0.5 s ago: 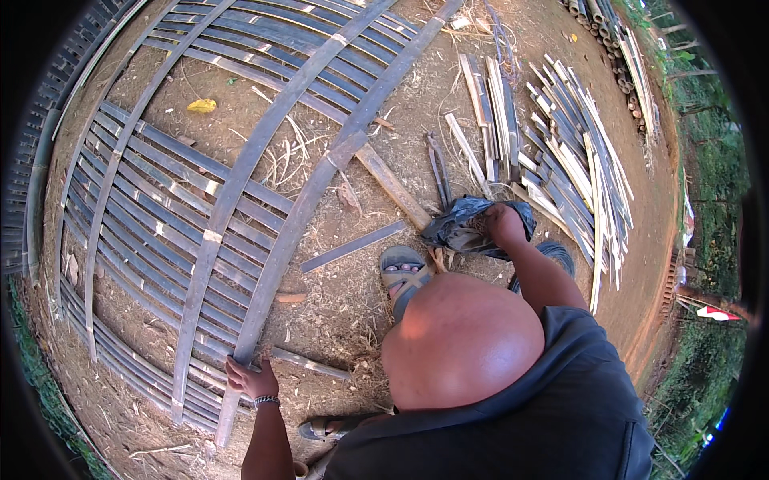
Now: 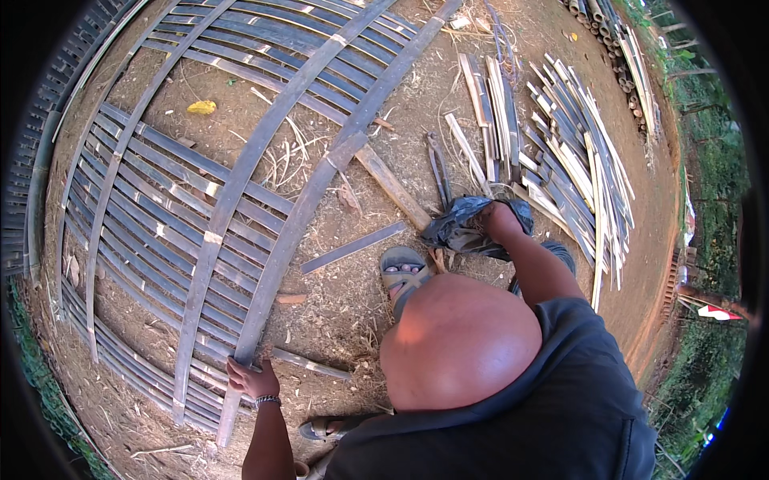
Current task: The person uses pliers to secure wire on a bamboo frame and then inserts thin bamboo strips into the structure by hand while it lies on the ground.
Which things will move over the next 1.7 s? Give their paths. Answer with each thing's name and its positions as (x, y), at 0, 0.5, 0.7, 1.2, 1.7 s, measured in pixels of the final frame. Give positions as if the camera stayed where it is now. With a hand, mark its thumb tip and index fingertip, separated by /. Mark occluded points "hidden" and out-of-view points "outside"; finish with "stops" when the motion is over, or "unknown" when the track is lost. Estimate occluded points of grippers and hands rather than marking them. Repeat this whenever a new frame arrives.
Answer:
small metal nail: hidden hidden hidden (364, 307) (348, 329)
left hand: (263, 361)/(225, 357) (262, 361)/(226, 361) (269, 355)/(232, 352) (367, 315)/(361, 308) (343, 329)/(343, 326)
right hand: (483, 215)/(485, 220) (486, 236)/(491, 235) (462, 252)/(461, 250) (368, 307)/(362, 297) (422, 243)/(432, 239)

